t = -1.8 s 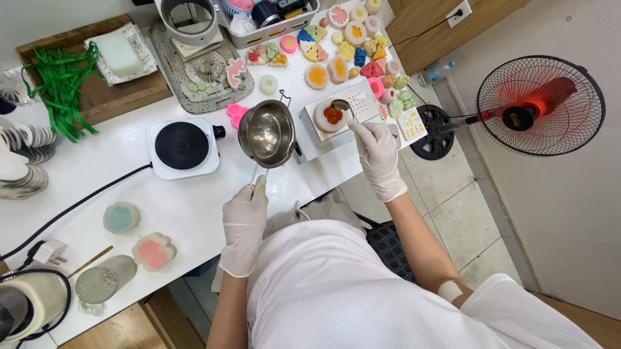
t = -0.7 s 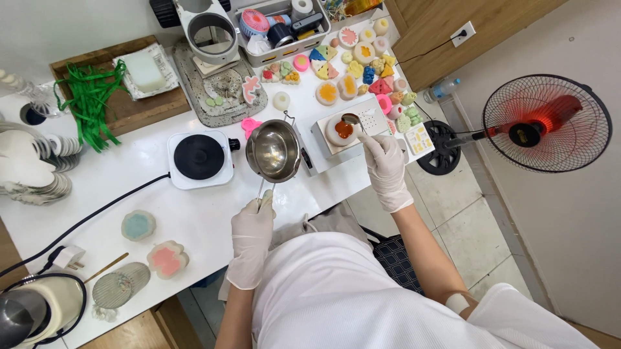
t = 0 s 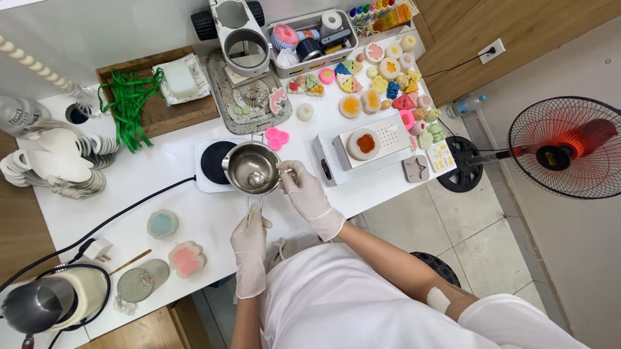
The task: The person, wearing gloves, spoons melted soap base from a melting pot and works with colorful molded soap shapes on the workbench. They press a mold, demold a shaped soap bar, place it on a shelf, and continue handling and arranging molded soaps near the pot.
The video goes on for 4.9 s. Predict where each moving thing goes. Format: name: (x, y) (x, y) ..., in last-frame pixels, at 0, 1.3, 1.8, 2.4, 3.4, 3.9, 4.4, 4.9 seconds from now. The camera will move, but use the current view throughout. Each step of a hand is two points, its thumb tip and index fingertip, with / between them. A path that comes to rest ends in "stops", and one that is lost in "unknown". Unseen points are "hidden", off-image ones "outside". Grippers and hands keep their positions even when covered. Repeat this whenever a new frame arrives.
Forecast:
steel melting pot with wire handle: (252, 169) (219, 170) stops
small metal spoon: (266, 177) (221, 165) (226, 159) (216, 148) (241, 171) (251, 172) (254, 167) (262, 180)
crumpled paper tissue: hidden hidden hidden (255, 163) (252, 182) (254, 179) (264, 163) (265, 170)
left hand: (257, 208)/(267, 226) (263, 166)/(247, 159) (246, 158)/(241, 155) (235, 179)/(232, 182) (269, 201)/(275, 205) (266, 195)/(275, 201) (267, 195)/(281, 197) (266, 212)/(277, 223)
right hand: (283, 175)/(279, 169) (292, 67)/(294, 67) (290, 60)/(295, 64) (262, 163)/(261, 157) (252, 184)/(253, 182) (254, 178)/(255, 173) (258, 170)/(257, 159) (260, 178)/(260, 172)

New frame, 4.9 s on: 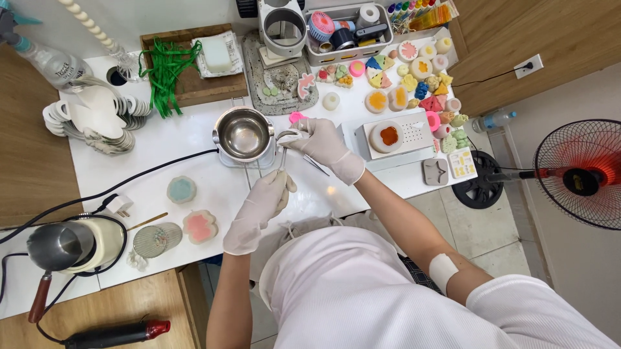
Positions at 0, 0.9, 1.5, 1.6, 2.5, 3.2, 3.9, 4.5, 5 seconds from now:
steel melting pot with wire handle: (244, 134) (244, 134) (244, 134) (244, 134) (249, 147) (253, 144) (260, 142) (265, 141) (265, 140)
small metal spoon: (285, 145) (280, 163) (265, 138) (258, 139) (228, 174) (228, 173) (233, 170) (236, 168) (237, 166)
crumpled paper tissue: (289, 137) (285, 145) (278, 127) (268, 135) (242, 141) (247, 146) (243, 147) (265, 136) (253, 134)
left hand: (283, 176)/(292, 190) (258, 189)/(257, 189) (261, 159)/(270, 183) (261, 158)/(278, 177) (257, 182)/(256, 193) (252, 180)/(256, 192) (257, 179)/(261, 191) stops
right hand: (283, 144)/(284, 138) (287, 151)/(288, 143) (276, 133)/(275, 129) (273, 143)/(274, 142) (249, 142)/(248, 137) (254, 150)/(250, 149) (248, 153)/(244, 149) (276, 155)/(274, 151) (259, 137)/(260, 134)

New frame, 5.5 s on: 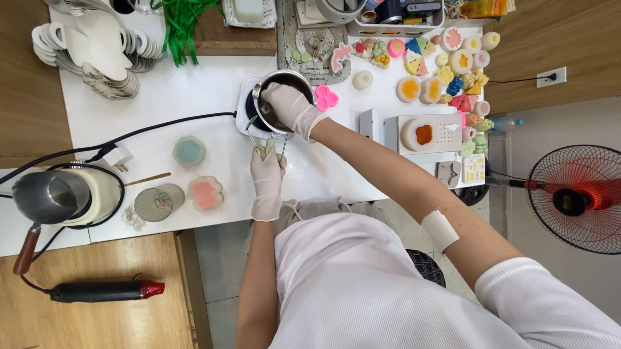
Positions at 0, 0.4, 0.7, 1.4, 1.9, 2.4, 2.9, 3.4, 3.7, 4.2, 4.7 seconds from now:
steel melting pot with wire handle: (285, 101) (283, 99) (281, 100) (273, 97) (275, 93) (273, 92) (274, 92) (272, 91) (274, 90) (276, 89) (279, 94)
crumpled paper tissue: (266, 95) (268, 94) (276, 88) (287, 110) (305, 86) (305, 107) (321, 96) (324, 96) (329, 99) (332, 102) (299, 89)
left hand: (273, 141)/(271, 153) (271, 139)/(269, 150) (270, 140)/(268, 152) (264, 136)/(263, 151) (267, 134)/(267, 148) (268, 134)/(269, 147) (268, 134)/(270, 145) (267, 132)/(266, 147) (267, 131)/(267, 145) (267, 130)/(267, 144) (271, 140)/(270, 148)
right hand: (270, 107)/(268, 104) (270, 101)/(272, 95) (282, 108)/(281, 106) (298, 123)/(291, 122) (309, 91)/(303, 87) (309, 114)/(303, 110) (327, 99)/(320, 86) (345, 90)/(324, 84) (333, 101)/(327, 88) (337, 104)/(331, 92) (304, 93)/(299, 82)

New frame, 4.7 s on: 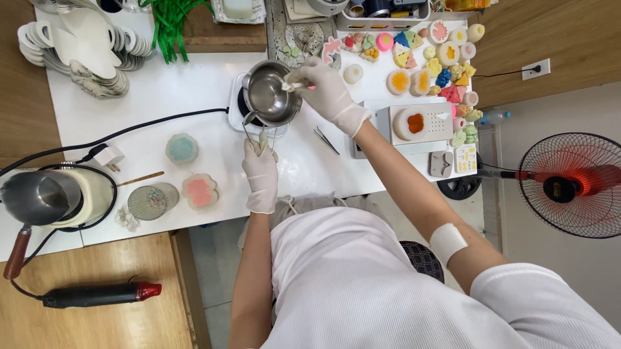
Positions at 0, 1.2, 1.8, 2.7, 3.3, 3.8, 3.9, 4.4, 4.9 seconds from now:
small metal spoon: (248, 121) (245, 117) (232, 118) (236, 124) (241, 121) stops
crumpled paper tissue: (290, 85) (274, 110) (312, 88) (242, 96) (245, 82) (260, 88) (267, 76) (244, 79) (293, 74)
right hand: (295, 90)/(290, 79) (273, 122)/(271, 114) (307, 95)/(306, 89) (249, 104)/(242, 96) (250, 96)/(239, 87) (265, 96)/(256, 89) (274, 88)/(265, 80) (252, 91)/(238, 79) (296, 79)/(299, 79)

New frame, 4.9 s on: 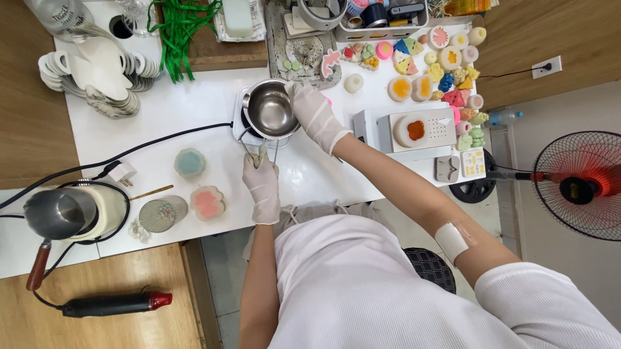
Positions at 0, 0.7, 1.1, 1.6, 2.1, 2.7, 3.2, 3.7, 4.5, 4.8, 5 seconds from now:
steel melting pot with wire handle: (273, 109) (295, 119) (302, 133) (308, 122) (293, 112) (290, 110) (302, 115) (320, 126) (316, 129) (276, 108) (262, 112)
small metal spoon: (244, 137) (265, 121) (289, 126) (291, 147) (284, 160) (288, 159) (301, 155) (317, 164) (264, 177) (227, 174) (220, 160)
crumpled paper tissue: (290, 88) (278, 104) (302, 145) (318, 108) (299, 94) (319, 96) (317, 118) (329, 117) (305, 146) (274, 137) (303, 133)
left hand: (263, 146)/(260, 164) (272, 146)/(268, 154) (283, 156)/(275, 157) (285, 163)/(276, 165) (280, 174)/(273, 176) (274, 171)/(270, 175) (284, 174)/(281, 173) (297, 178)/(292, 174) (287, 178)/(278, 187) (261, 164)/(252, 184) (251, 158)/(244, 177)
right hand: (293, 93)/(297, 93) (287, 111)/(287, 104) (309, 155)/(305, 153) (322, 122)/(316, 109) (302, 106)/(296, 94) (320, 101)/(322, 98) (326, 131)/(310, 116) (338, 132)/(330, 118) (311, 158)/(305, 149) (281, 154)/(274, 138) (314, 144)/(305, 131)

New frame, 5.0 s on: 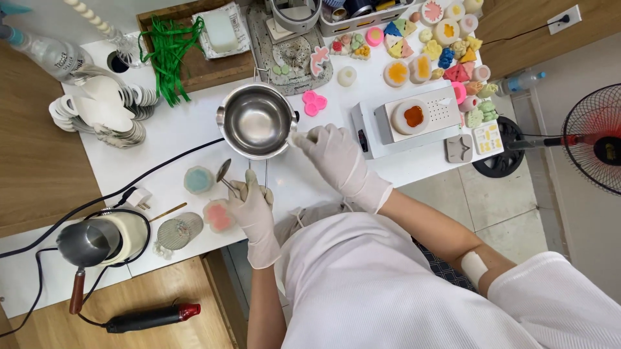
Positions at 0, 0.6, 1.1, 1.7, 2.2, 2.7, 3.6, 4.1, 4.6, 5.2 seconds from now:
small metal spoon: (225, 174) (234, 161) (239, 156) (237, 135) (261, 130) (242, 160) stops
crumpled paper tissue: (295, 140) (335, 143) (348, 144) (371, 166) (364, 168) (323, 209) (291, 234) hidden hidden hidden
left hand: (250, 172)/(247, 190) (257, 162)/(256, 180) (250, 164)/(263, 166) (243, 144)/(260, 153) (272, 130)/(282, 126) (267, 270)/(285, 266) outside outside outside (318, 290)/(324, 281)
right hand: (308, 149)/(296, 137) (349, 144)/(332, 140) (364, 145)/(347, 144) (382, 173)/(371, 166) (378, 174)/(366, 169) (330, 203)/(325, 210) (289, 234)/(289, 234) (273, 234)/(265, 244) (315, 236)/(305, 239) (382, 273)/(373, 260)

